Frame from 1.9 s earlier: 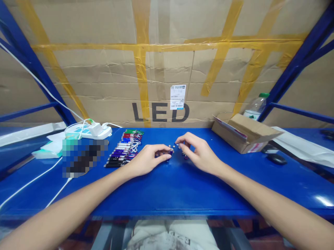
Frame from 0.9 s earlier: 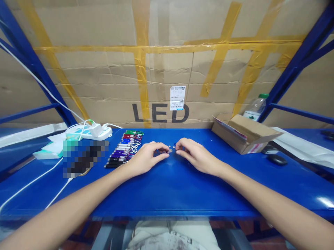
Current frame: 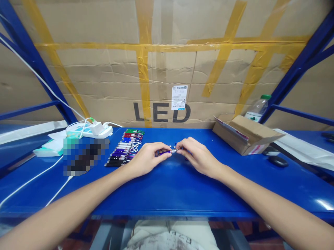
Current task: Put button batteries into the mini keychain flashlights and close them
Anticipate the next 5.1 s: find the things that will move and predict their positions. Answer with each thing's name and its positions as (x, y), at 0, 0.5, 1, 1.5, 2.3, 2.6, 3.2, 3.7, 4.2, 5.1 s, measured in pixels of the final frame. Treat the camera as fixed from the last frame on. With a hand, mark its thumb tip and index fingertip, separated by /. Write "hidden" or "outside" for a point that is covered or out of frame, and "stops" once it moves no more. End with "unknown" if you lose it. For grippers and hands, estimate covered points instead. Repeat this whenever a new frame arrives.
purple end cap with keychain clip: (176, 151) (176, 152) (175, 153) (176, 152) (175, 156) (177, 151) (176, 150) (186, 154) (179, 159) (175, 163)
right hand: (179, 150)/(178, 153) (177, 153)/(176, 154) (178, 155)/(176, 157) (177, 154)/(176, 156) (174, 156)/(176, 158) (177, 147)/(181, 154) (177, 151)/(177, 154) (185, 145)/(184, 148) (180, 159)/(180, 159) (178, 163)/(180, 166)

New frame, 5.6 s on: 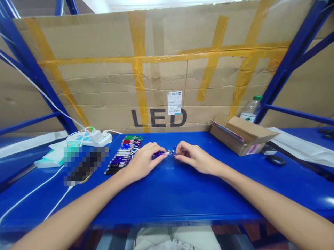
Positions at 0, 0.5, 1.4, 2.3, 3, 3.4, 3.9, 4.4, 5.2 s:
purple end cap with keychain clip: (175, 156) (174, 155) (173, 155) (173, 151) (176, 149) (175, 146) (174, 146) (173, 153) (165, 154)
left hand: (167, 155)/(167, 154) (168, 158)/(168, 156) (171, 161)/(172, 159) (168, 153)/(169, 153) (168, 154)/(167, 151) (166, 152)/(165, 149) (164, 147)/(163, 152) (165, 146)/(161, 157) (162, 147)/(164, 146)
right hand: (175, 156)/(177, 156) (176, 158)/(171, 154) (176, 158)/(171, 156) (176, 155)/(170, 153) (180, 145)/(178, 146) (180, 145)/(177, 144) (179, 144)/(180, 148) (177, 148)/(180, 153) (184, 145)/(180, 145)

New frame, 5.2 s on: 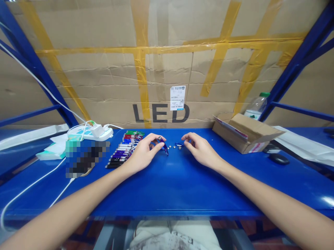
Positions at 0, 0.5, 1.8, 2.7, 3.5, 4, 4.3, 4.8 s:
purple mini flashlight body: (162, 143) (162, 141) (161, 142) (163, 158) (168, 176) stops
purple end cap with keychain clip: (166, 150) (164, 149) (163, 151) (172, 161) (178, 178) stops
left hand: (164, 142)/(166, 141) (163, 141)/(162, 138) (165, 142)/(163, 140) (164, 159)/(169, 156) (160, 151)/(164, 146) (162, 146)/(163, 142) (165, 149)/(164, 146) (167, 151)/(166, 148)
right hand: (186, 141)/(182, 141) (185, 146)/(180, 143) (185, 146)/(178, 147) (185, 150)/(181, 151) (184, 149)/(181, 149) (177, 152)/(167, 146) (176, 153)/(170, 152) (178, 153)/(176, 156)

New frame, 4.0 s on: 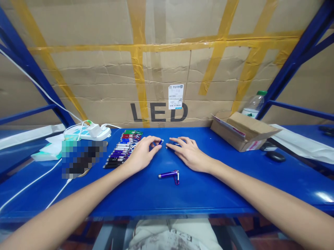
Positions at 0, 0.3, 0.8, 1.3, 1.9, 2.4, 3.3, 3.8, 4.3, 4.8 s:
blue mini flashlight body: (160, 142) (160, 145) (162, 146) (164, 149) (166, 156) (167, 153) (169, 154) (169, 156) stops
silver button battery: hidden hidden hidden (174, 146) (174, 150) (173, 149) (172, 152) (171, 154) hidden hidden
left hand: (161, 145)/(162, 142) (163, 148)/(163, 145) (165, 150)/(165, 147) (167, 153)/(168, 150) (169, 159)/(169, 156) (171, 157)/(170, 156) (170, 157)/(171, 156) (172, 159)/(172, 161) (172, 162)/(172, 162) (173, 162)/(171, 163)
right hand: (176, 151)/(165, 145) (175, 152)/(169, 151) (176, 152)/(174, 155) (177, 148)/(178, 150) (175, 149)/(176, 150) (175, 148)/(175, 149) (173, 154)/(172, 149) (171, 156)/(173, 154) (173, 154)/(170, 149) (172, 155)/(172, 154)

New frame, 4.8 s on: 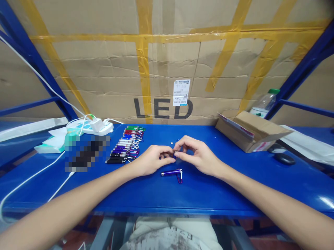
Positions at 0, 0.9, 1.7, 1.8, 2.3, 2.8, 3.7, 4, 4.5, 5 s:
blue mini flashlight body: (172, 155) (172, 155) (174, 154) (173, 154) (171, 148) (169, 147) (169, 146) (171, 148) (172, 150) (172, 151)
silver button battery: (172, 143) (172, 143) (172, 143) (172, 143) hidden hidden (178, 144) (178, 143) (176, 148) (177, 147)
left hand: (176, 160)/(174, 161) (177, 161)/(176, 161) (177, 157)/(179, 156) (176, 156)/(180, 155) (172, 153)/(175, 150) (171, 150)/(175, 148) (170, 150)/(176, 148) (172, 151)/(176, 149) (174, 155)/(176, 153) (173, 156)/(176, 152)
right hand: (176, 153)/(176, 152) (175, 155)/(178, 153) (179, 149)/(178, 148) (182, 142)/(180, 143) (180, 150)/(169, 142) (178, 151)/(168, 145) (180, 142)/(180, 144) (181, 143)/(179, 139) (179, 148)/(173, 147) (179, 146)/(177, 146)

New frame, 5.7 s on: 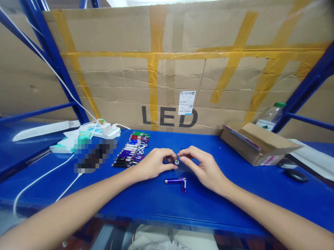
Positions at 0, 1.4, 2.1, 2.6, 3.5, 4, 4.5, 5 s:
blue mini flashlight body: (175, 161) (174, 161) (171, 155) (172, 155) (174, 157) stops
left hand: (178, 167)/(176, 163) (177, 168)/(176, 163) (174, 161)/(173, 157) (174, 160)/(174, 156) (175, 162)/(177, 159) stops
right hand: (182, 156)/(178, 158) (178, 163)/(175, 160) (187, 156)/(178, 150) (183, 160)/(180, 159) (184, 155)/(184, 157) (183, 153)/(182, 155) (185, 150)/(182, 152) (186, 150)/(186, 152)

